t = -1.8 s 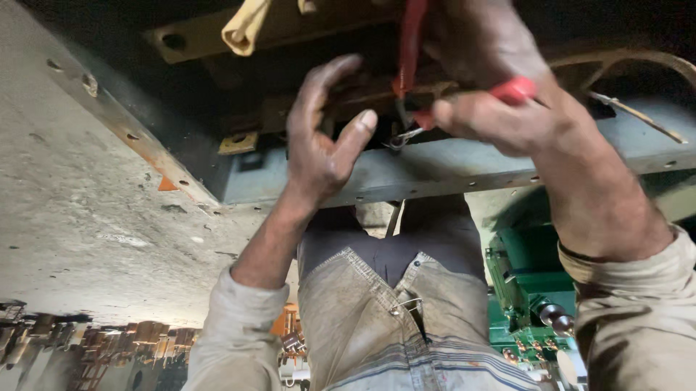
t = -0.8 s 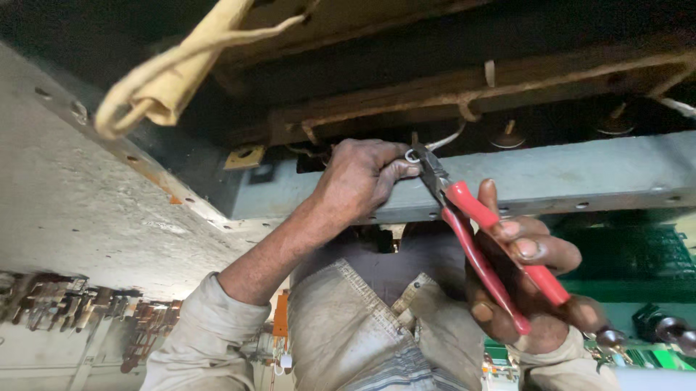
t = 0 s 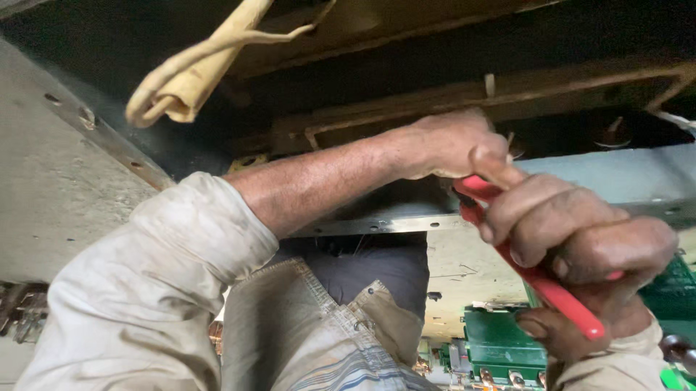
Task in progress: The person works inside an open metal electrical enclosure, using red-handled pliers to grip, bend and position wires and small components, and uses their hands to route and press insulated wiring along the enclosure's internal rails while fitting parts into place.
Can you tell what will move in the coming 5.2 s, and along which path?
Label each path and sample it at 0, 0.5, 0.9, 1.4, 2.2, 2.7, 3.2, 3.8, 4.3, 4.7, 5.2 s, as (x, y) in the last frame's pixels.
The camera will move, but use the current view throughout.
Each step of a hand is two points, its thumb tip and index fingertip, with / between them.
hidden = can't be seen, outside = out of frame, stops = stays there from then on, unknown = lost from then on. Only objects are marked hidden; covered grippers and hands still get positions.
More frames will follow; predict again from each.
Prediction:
red-handled pliers: (495, 223) (465, 223) (459, 230) (584, 217) (542, 184) (564, 151) (512, 137) (498, 138) (467, 145) (410, 140) (404, 100)
short wire with looped end: hidden hidden hidden (499, 143) hidden hidden (440, 141) (438, 144) (424, 146) hidden hidden
left hand: (515, 167)/(487, 178) (489, 149)/(487, 150) (477, 138)/(476, 142) (481, 136)/(484, 124) (440, 161)/(428, 152) (440, 153)/(422, 147) (428, 143)/(423, 136) (417, 152)/(413, 143) (416, 143)/(407, 154) (433, 153)/(429, 150) (418, 169)/(405, 166)
right hand: (494, 318)/(571, 264) (474, 297)/(548, 282) (461, 298)/(537, 268) (649, 314)/outside (565, 263)/(695, 174) (632, 166)/(648, 94) (564, 128)/(577, 82) (548, 141)/(571, 90) (440, 147)/(446, 120) (395, 133)/(396, 110) (391, 119)/(386, 89)

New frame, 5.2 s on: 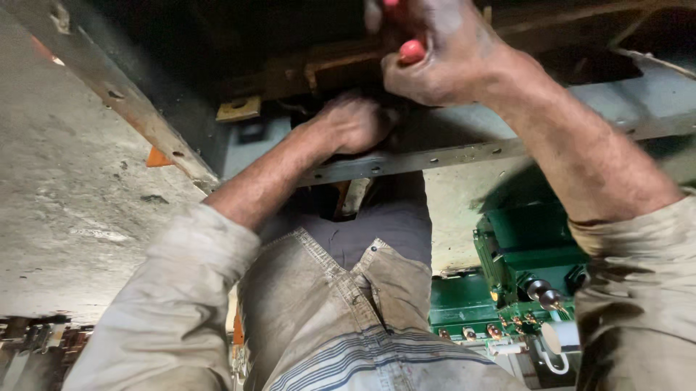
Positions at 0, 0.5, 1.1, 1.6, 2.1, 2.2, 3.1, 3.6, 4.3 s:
red-handled pliers: (406, 38) (449, 24) (399, 142) (470, 70) (482, 125) (465, 91) (519, 264) (519, 247) (612, 244)
left hand: (406, 122)/(388, 123) (416, 161)/(393, 129) (406, 149)/(409, 127) (414, 150)/(405, 93) (395, 149)/(368, 83) (402, 147)/(369, 76) (556, 69)/outside (566, 39)/outside (532, 64)/(563, 4)
right hand: (393, 58)/(386, 28) (434, 29)/(434, 16) (394, 142)/(390, 118) (482, 86)/outside (471, 124)/(464, 95) (457, 104)/(448, 73) (521, 245)/(499, 228) (512, 264)/(501, 233) (589, 246)/(611, 204)

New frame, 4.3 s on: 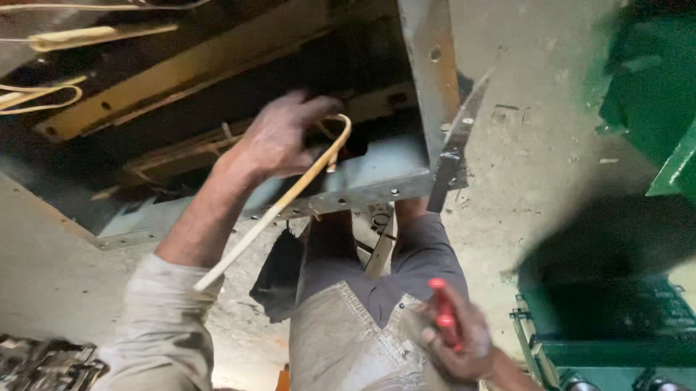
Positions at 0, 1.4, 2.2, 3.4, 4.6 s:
short paper-wrapped wire: (331, 152) (340, 150) (349, 135) (277, 141) (293, 152)
left hand: (325, 153)/(331, 109) (346, 161)/(357, 119) (378, 137)/(369, 109) (305, 148)/(299, 141) (267, 158)/(256, 153)
right hand: (430, 321)/(440, 276) (470, 49)/outside (393, 138)/(387, 135) (296, 98)/(307, 78) (333, 140)/(315, 119)

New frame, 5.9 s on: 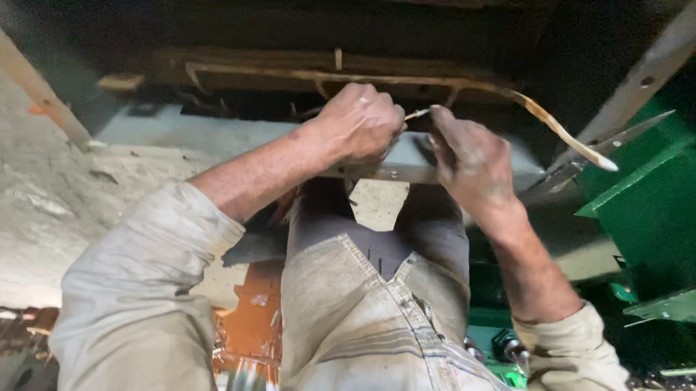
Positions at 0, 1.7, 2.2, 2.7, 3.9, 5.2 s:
red-handled pliers: hidden hidden hidden outside (452, 139) (443, 101)
short paper-wrapped wire: (415, 114) (399, 120) (394, 124) (394, 124) (392, 126) (394, 120)
left hand: (396, 130)/(382, 129) (372, 146)/(366, 142) (367, 154)/(364, 136) (374, 155)/(361, 141) (380, 153)/(363, 158) (372, 136)/(365, 133)

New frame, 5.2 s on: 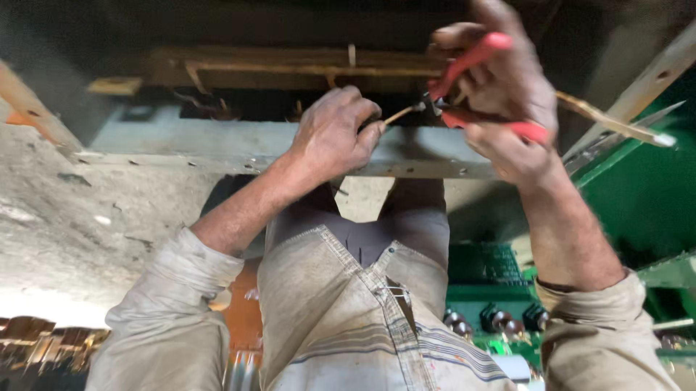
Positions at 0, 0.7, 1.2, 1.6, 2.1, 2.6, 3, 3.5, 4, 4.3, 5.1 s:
red-handled pliers: (462, 98) (448, 170) (456, 168) (425, 93) (449, 156) (471, 158) (449, 117) (447, 169) (464, 157) (475, 138) (402, 109)
short paper-wrapped wire: (400, 114) (412, 116) (415, 114) (388, 113) (408, 111) (420, 110) (403, 113) (409, 113) (421, 109) (416, 108) (423, 106)
left hand: (379, 132)/(370, 128) (398, 136)/(380, 140) (393, 127)/(374, 136) (382, 119)/(369, 125) (391, 129)/(372, 135) (392, 127)/(371, 137) (399, 118)/(381, 132) (399, 125)/(390, 126) (388, 123)/(378, 128) (384, 122)/(380, 126) (382, 145)/(379, 112)
right hand: (455, 131)/(479, 26) (453, 239)/(534, 197) (457, 200)/(479, 169) (409, 85)/(419, 64) (447, 217)/(530, 187) (458, 186)/(479, 158) (451, 138)/(481, 83) (441, 231)/(518, 215) (485, 213)/(494, 198) (494, 169)/(501, 148) (373, 200)/(362, 167)

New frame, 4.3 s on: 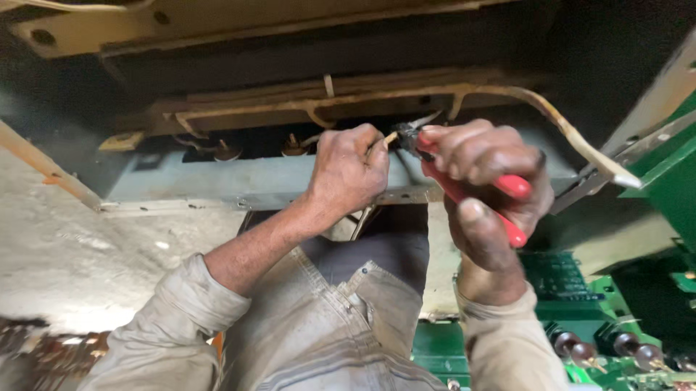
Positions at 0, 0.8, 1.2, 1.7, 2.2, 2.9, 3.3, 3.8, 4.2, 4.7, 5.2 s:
red-handled pliers: (446, 168) (382, 136) (381, 130) (277, 121) (230, 41) stops
metal scissors: (614, 165) (614, 165) (614, 165) (614, 165) (614, 165) (626, 173) (421, 140) (414, 139) (403, 142) (386, 242) (448, 179)
short paper-wrapped wire: (400, 133) (416, 126) (412, 122) (414, 119) (401, 132) (390, 129) (394, 136) (393, 144) (391, 146) (396, 135) (400, 127)
left hand: (379, 145)/(377, 150) (382, 168)/(376, 134) (382, 154)/(375, 128) (346, 153)/(338, 112) (351, 177)/(347, 160) (357, 148)/(351, 147) (371, 155)/(366, 155) (379, 165)/(375, 164) (372, 171)/(365, 172) (272, 292)/(269, 274) (380, 134)/(378, 130)
right hand: (466, 205)/(480, 176) (363, 232)/(351, 198) (407, 223)/(386, 205) (272, 166)/(276, 154) (194, 152)/(205, 118) (610, 172)/(626, 164) (449, 172)/(432, 141) (402, 168)/(404, 139) (397, 158)/(404, 150) (382, 253)/(375, 239) (448, 184)/(455, 166)

